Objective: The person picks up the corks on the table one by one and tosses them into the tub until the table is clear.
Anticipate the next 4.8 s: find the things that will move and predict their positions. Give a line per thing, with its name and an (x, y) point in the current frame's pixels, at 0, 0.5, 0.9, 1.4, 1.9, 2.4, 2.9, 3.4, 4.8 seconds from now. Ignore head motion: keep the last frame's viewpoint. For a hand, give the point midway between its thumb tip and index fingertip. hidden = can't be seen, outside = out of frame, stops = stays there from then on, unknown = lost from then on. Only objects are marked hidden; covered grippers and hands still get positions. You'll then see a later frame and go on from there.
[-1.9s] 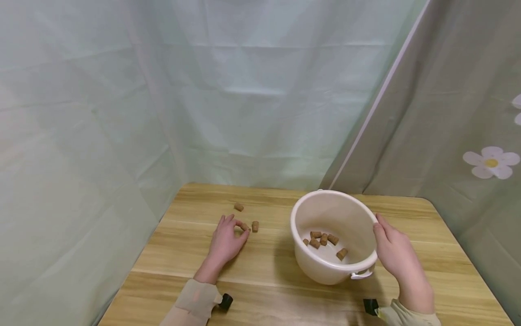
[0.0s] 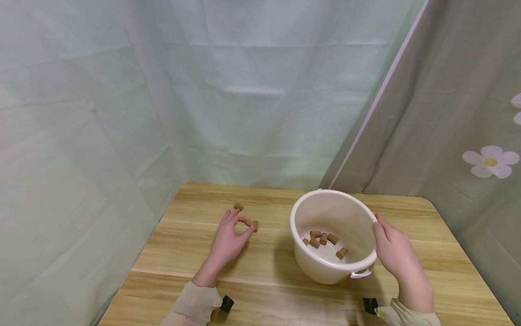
small brown cork: (249, 223) (251, 222) (253, 221) (255, 220) (256, 221) (265, 222) (273, 222) (283, 222) (293, 225)
left hand: (242, 228) (244, 227) (245, 226) (247, 226) (248, 225) (256, 226) (265, 227) (274, 227) (285, 230)

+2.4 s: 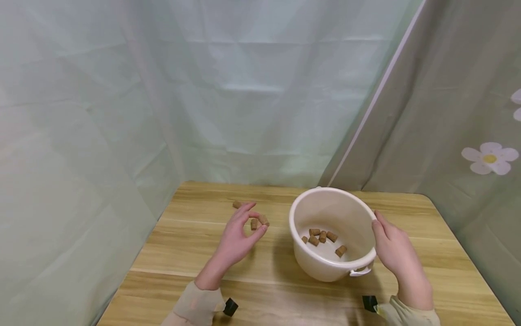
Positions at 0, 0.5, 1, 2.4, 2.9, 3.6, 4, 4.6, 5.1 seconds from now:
small brown cork: (264, 221) (272, 221) (282, 221) (292, 223) (294, 222) (303, 221) (309, 221) hidden hidden
left hand: (255, 225) (264, 226) (273, 226) (284, 228) (287, 228) (295, 226) (301, 226) (302, 224) (293, 224)

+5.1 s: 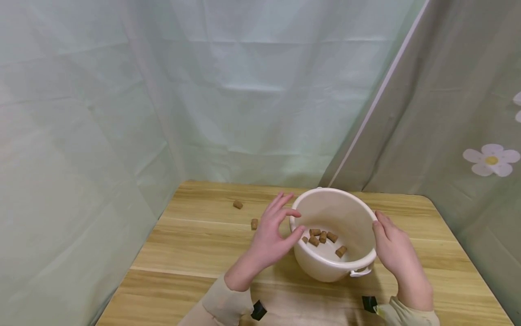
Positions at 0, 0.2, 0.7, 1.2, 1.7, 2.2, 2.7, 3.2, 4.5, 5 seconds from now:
left hand: (293, 224) (289, 224) (277, 221) (264, 221) (255, 223) (250, 226) (247, 228) stops

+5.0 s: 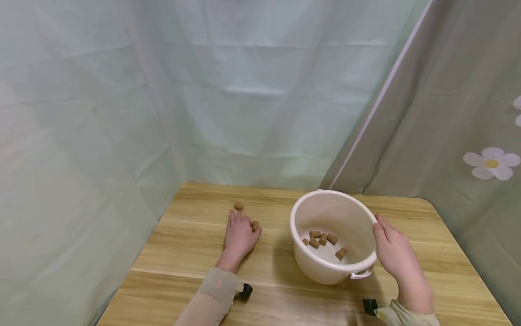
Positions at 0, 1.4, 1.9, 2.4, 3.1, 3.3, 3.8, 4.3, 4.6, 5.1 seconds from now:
small brown cork: (256, 225) (264, 220) (267, 215) (271, 212) (275, 212) (275, 212) (284, 215) (295, 215) (303, 216) (304, 235)
left hand: (246, 229) (254, 225) (256, 220) (261, 217) (266, 217) (267, 217) (275, 219) (286, 221) (294, 222) (292, 219)

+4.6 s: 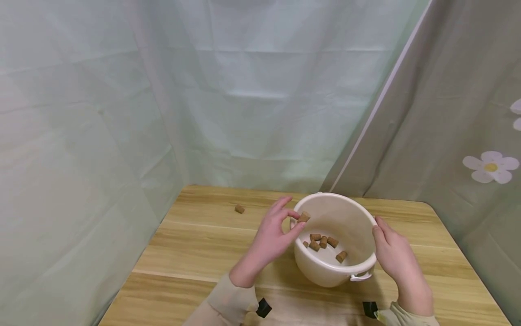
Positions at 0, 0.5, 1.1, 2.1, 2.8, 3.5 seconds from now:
small brown cork: (304, 218) (305, 237) stops
left hand: (294, 223) (292, 220) (286, 219) (230, 219) (229, 211) unknown

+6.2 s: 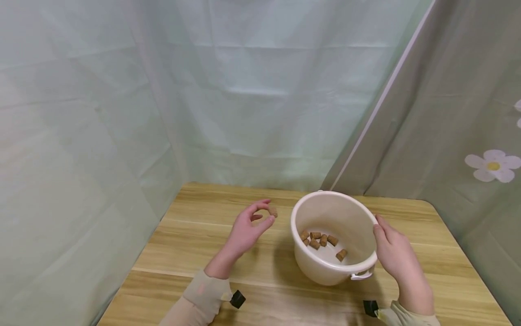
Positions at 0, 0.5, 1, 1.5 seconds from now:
small brown cork: (273, 212) (284, 213) (300, 213) hidden
left hand: (265, 215) (276, 217) (291, 218) unknown

